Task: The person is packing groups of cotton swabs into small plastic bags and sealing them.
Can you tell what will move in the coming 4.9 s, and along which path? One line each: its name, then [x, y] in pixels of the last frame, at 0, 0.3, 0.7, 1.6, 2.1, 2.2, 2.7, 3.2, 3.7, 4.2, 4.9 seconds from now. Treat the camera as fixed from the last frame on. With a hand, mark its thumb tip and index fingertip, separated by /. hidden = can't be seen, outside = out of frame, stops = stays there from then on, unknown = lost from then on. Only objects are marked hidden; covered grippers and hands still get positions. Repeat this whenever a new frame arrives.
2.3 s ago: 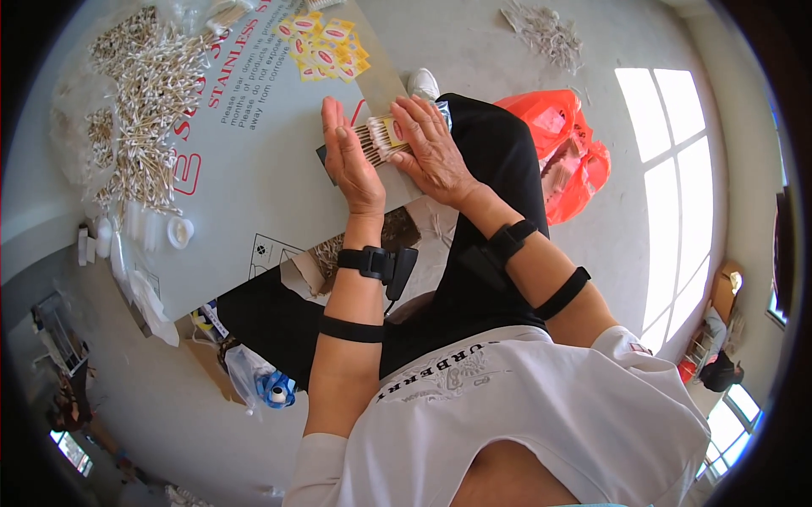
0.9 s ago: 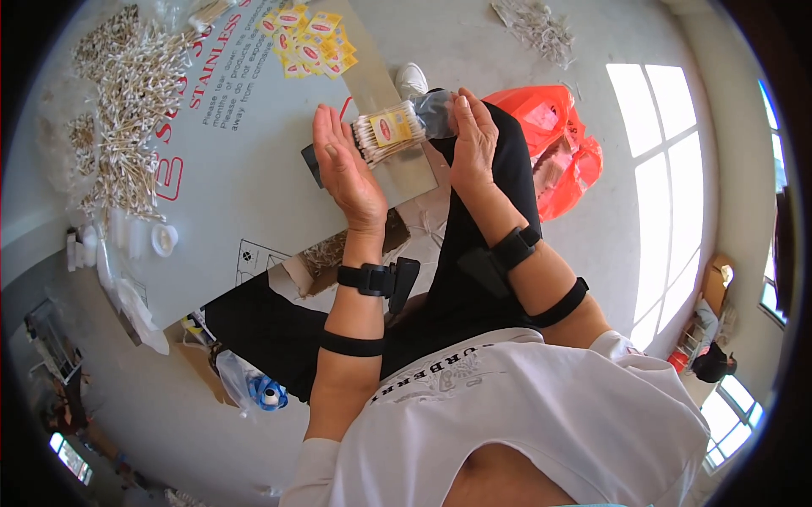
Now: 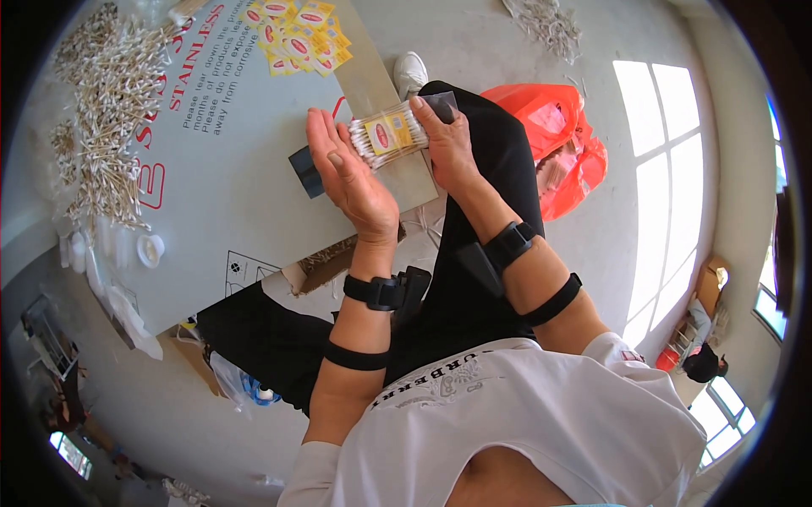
small clear bag of cotton swabs with yellow label: [387, 133] [390, 133] [391, 130] [399, 130] [411, 126] [406, 129] [390, 131] [391, 132] [401, 125] stops
left hand: [327, 154]/[311, 113] [332, 155]/[311, 111] [304, 152]/[299, 105] [392, 131]/[351, 75] [446, 170]/[395, 105] [426, 162]/[371, 102] [299, 170]/[269, 147] [306, 165]/[279, 138] [336, 164]/[318, 120] [333, 144]/[323, 98] [276, 149]/[276, 131]
right hand: [411, 100]/[409, 110] [417, 98]/[410, 112] [433, 94]/[419, 109] [437, 93]/[420, 111] [430, 104]/[424, 130] [436, 102]/[428, 128] [393, 162]/[394, 93] [391, 171]/[390, 100] [458, 80]/[436, 99] [441, 89]/[430, 99] [402, 160]/[393, 93]

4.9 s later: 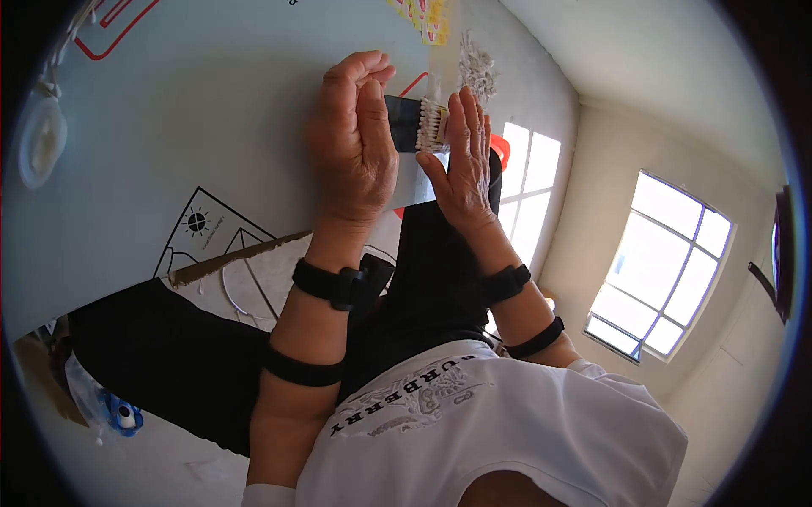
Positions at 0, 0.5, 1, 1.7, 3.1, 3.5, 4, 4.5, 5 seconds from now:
small clear bag of cotton swabs with yellow label: [436, 127] [453, 131] [431, 127] [399, 116] [421, 123] [425, 124] [427, 125] [429, 127] [413, 124]
left hand: [374, 78]/[381, 59] [398, 88]/[398, 58] [433, 115]/[404, 61] unknown
right hand: [416, 154]/[453, 96] [493, 115]/[494, 109] [461, 121]/[442, 110] [427, 121]/[423, 124] [440, 134]/[469, 94] [418, 142]/[428, 103] [409, 146]/[423, 104] [406, 149]/[420, 105] [404, 154]/[419, 101]

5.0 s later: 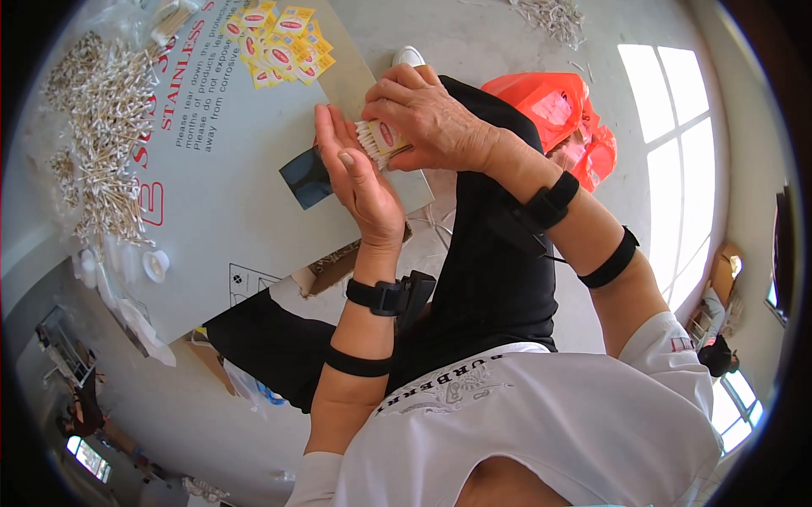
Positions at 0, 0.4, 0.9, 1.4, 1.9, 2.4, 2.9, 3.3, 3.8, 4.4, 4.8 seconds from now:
small clear bag of cotton swabs with yellow label: [383, 136] [385, 137] [389, 134] [389, 138] [389, 137] [403, 125] [409, 123] [418, 119] [462, 125] [422, 196] [406, 202]
right hand: [400, 163]/[366, 117] [399, 160]/[367, 117] [399, 158]/[371, 118] [402, 161]/[369, 116] [402, 164]/[370, 116] [404, 132]/[402, 70] [399, 97]/[418, 87] [416, 88]/[427, 92] [452, 83]/[441, 90] [376, 165]/[379, 179] [353, 170]/[361, 187]

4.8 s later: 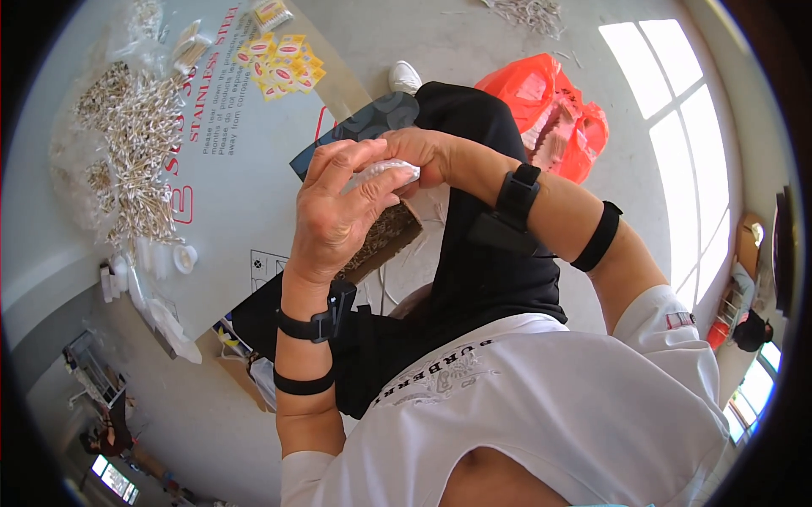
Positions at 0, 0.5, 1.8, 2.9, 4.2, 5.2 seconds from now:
small clear bag of cotton swabs with yellow label: [395, 174] [399, 173] [361, 157] [361, 157] [349, 151] [351, 148]
left hand: [388, 196]/[407, 169] [388, 190]/[405, 165] [357, 178]/[355, 160] [354, 162]/[354, 159] [358, 190]/[352, 176] [357, 183]/[357, 149]
right hand: [351, 158]/[359, 171] [353, 157]/[369, 171] [385, 158]/[386, 150] [377, 161]/[376, 150] [387, 185]/[383, 174] [372, 167]/[377, 154]

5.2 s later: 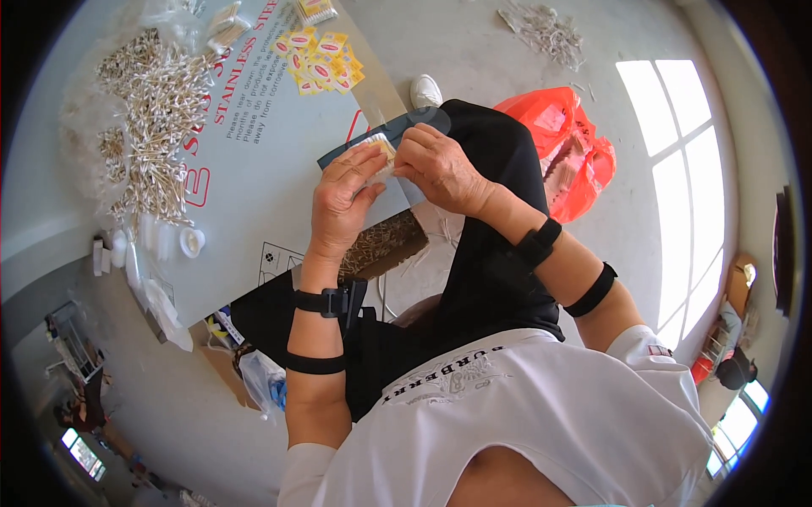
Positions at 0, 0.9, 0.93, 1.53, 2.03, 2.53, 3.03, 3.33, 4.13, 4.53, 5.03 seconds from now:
small clear bag of cotton swabs with yellow label: [379, 155] [390, 181] [390, 182] [389, 178] [385, 179] [383, 180] [377, 184] [382, 178] stops
left hand: [380, 189]/[387, 157] [373, 182]/[365, 185] [374, 182]/[366, 185] [377, 179]/[370, 181] [377, 179]/[373, 182] [368, 182]/[368, 178] [349, 189]/[352, 191] [369, 182]/[366, 177] [378, 181]/[376, 181] [384, 187]/[375, 184] [381, 183]/[377, 178]
right hand: [398, 175]/[405, 164] [392, 196]/[382, 173] [392, 195]/[383, 173] [401, 186]/[396, 166] [386, 184]/[385, 175] [399, 174]/[404, 169] [397, 178]/[405, 174] [394, 178]/[403, 172] [407, 178]/[407, 171] [397, 184]/[401, 174] [392, 182]/[392, 172]

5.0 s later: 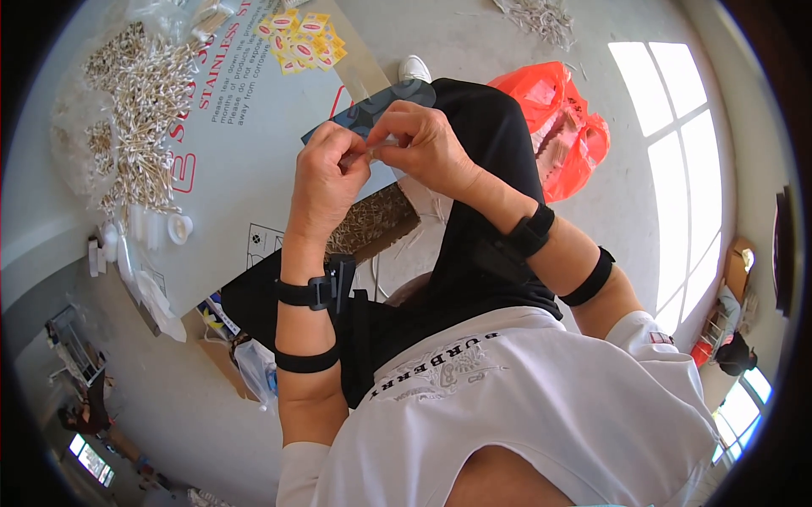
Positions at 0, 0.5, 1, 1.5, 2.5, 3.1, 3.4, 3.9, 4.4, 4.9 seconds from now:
small clear bag of cotton swabs with yellow label: [370, 152] [356, 159] [364, 156] [366, 162] [365, 157] [369, 153] [363, 157] [370, 154] [361, 171] [381, 163]
left hand: [365, 157]/[360, 151] [328, 165]/[328, 164] [363, 169]/[353, 147] [358, 169]/[358, 151] [365, 170]/[359, 153] [371, 157]/[365, 148] [353, 162]/[347, 155] [352, 160]/[356, 157] [336, 161]/[347, 171] [378, 184]/[362, 167]
right hand: [376, 155]/[376, 145] [376, 149]/[382, 146] [377, 159]/[371, 145] [382, 161]/[374, 152] [386, 155]/[382, 144] [385, 153]/[388, 146] [384, 153]/[389, 147] [378, 155]/[384, 147] [388, 184]/[391, 178] [396, 170]/[390, 136]

